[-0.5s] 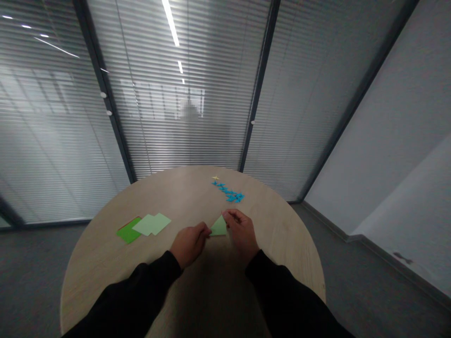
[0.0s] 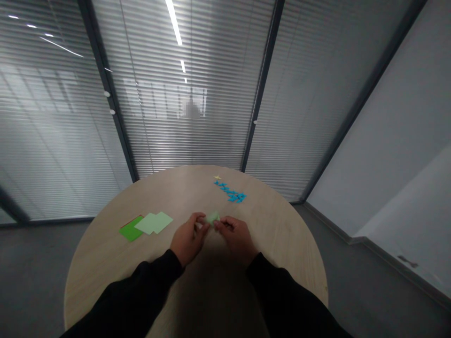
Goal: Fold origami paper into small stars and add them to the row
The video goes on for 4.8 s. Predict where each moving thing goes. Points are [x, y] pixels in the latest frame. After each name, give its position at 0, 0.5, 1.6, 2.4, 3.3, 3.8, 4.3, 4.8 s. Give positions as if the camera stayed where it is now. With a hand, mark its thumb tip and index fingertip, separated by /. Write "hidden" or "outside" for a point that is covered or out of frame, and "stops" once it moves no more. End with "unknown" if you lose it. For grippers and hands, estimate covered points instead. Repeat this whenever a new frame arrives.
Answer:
light green origami paper: [213, 219] [216, 220] [210, 222] [210, 223] [210, 225] stops
left hand: [208, 225]/[206, 220] [214, 232]/[211, 213] [208, 224]/[211, 223] [210, 227]/[207, 220] [212, 227]/[212, 225] [212, 226]/[212, 229] [212, 227]/[210, 228] [206, 219]/[204, 219]
right hand: [215, 222]/[215, 229] [213, 226]/[222, 234] [218, 228]/[213, 226] [215, 227]/[218, 219] [213, 226]/[216, 231] [213, 225]/[216, 231] [217, 222]/[217, 224] [218, 223]/[220, 225]

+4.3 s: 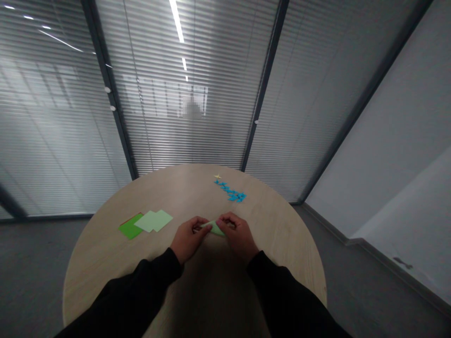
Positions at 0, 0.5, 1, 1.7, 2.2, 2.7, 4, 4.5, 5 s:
light green origami paper: [214, 228] [213, 226] [209, 225] [202, 226] [203, 225] [205, 221] [215, 213] [212, 215] [215, 229]
left hand: [213, 226]/[210, 227] [207, 218]/[205, 218] [204, 214]/[207, 218] [200, 213]/[202, 220] [201, 213]/[201, 219] [203, 216]/[201, 226] [206, 219]/[205, 230] [205, 220]/[207, 223] [209, 228]/[208, 235]
right hand: [217, 221]/[218, 223] [218, 221]/[220, 224] [215, 221]/[216, 224] [208, 229]/[209, 232] [211, 227]/[212, 230] [212, 224]/[213, 229] [223, 217]/[223, 222] [219, 220]/[220, 223] [211, 225]/[209, 226]

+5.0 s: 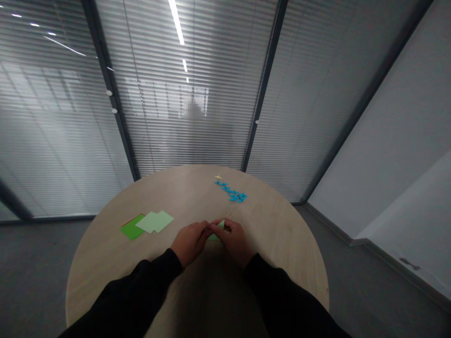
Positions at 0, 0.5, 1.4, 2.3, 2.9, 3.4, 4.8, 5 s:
light green origami paper: [216, 230] [216, 229] [215, 219] [212, 225] [213, 222] [214, 224] [217, 234] [214, 227]
left hand: [210, 229]/[209, 235] [209, 227]/[208, 233] [209, 225]/[207, 218] [209, 224]/[208, 212] [214, 229]/[211, 214] [211, 223]/[211, 219] [219, 239]/[216, 249] [217, 232]/[216, 244]
right hand: [212, 226]/[210, 227] [218, 220]/[221, 228] [215, 227]/[218, 234] [225, 227]/[216, 222] [217, 225]/[220, 222] [218, 220]/[219, 221] [217, 225]/[218, 228] [217, 224]/[216, 227]

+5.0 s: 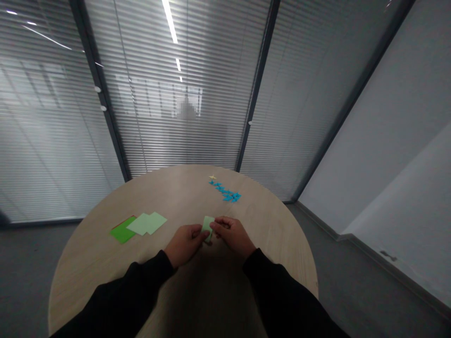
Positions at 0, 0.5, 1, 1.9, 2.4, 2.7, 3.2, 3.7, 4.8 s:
light green origami paper: [208, 227] [209, 227] [206, 231] [204, 232] [200, 233] [189, 219] [200, 220] stops
left hand: [210, 232]/[210, 244] [213, 232]/[212, 241] [206, 221]/[205, 224] [208, 222]/[210, 221] [209, 222]/[211, 224] [190, 207]/[194, 211] [194, 211]/[205, 215] [199, 216]/[205, 220] [199, 216]/[203, 216]
right hand: [210, 224]/[210, 227] [211, 224]/[212, 231] [210, 223]/[210, 226] [207, 225]/[210, 233] [203, 229]/[205, 237] [201, 235]/[203, 242] [205, 224]/[205, 231] [205, 224]/[206, 233] [213, 226]/[204, 221]

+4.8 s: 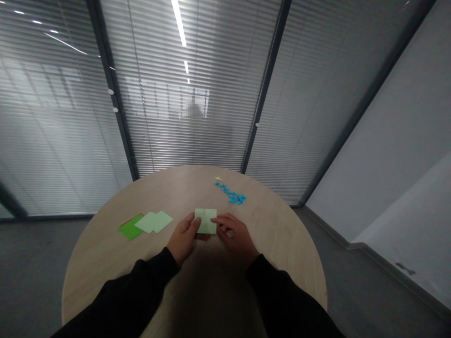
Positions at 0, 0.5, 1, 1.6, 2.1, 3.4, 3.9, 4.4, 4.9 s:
light green origami paper: [206, 221] [210, 217] [211, 223] [212, 225] [212, 225] [211, 228] [211, 227] [207, 230] [194, 222]
left hand: [204, 218]/[208, 218] [202, 220]/[200, 203] [210, 225]/[205, 215] [211, 225]/[209, 220] [211, 225]/[210, 220] [211, 226]/[210, 231] [212, 224]/[212, 227] [215, 226]/[215, 228] [199, 212]/[201, 214]
right hand: [218, 228]/[209, 222] [218, 223]/[215, 222] [217, 224]/[222, 222] [216, 223]/[219, 221] [217, 221]/[220, 220] [215, 225]/[217, 233] [215, 224]/[216, 231] [209, 228]/[210, 236] [207, 231]/[205, 234]

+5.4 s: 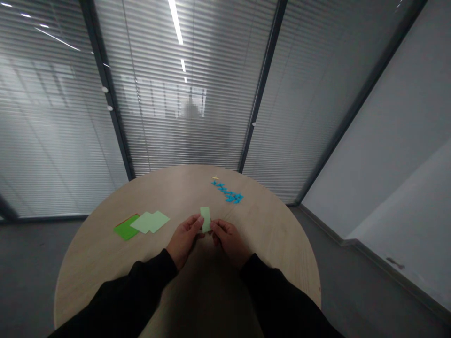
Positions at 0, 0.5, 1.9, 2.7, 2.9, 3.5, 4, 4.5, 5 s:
left hand: [204, 217]/[208, 219] [203, 218]/[207, 217] [205, 225]/[200, 218] [204, 223]/[201, 219] [205, 226]/[203, 219] [208, 226]/[202, 220] [206, 222]/[203, 223] [208, 227]/[206, 227] [208, 228]/[204, 227]
right hand: [210, 222]/[210, 232] [208, 225]/[205, 233] [213, 224]/[216, 224] [211, 224]/[213, 222] [210, 226]/[210, 225] stops

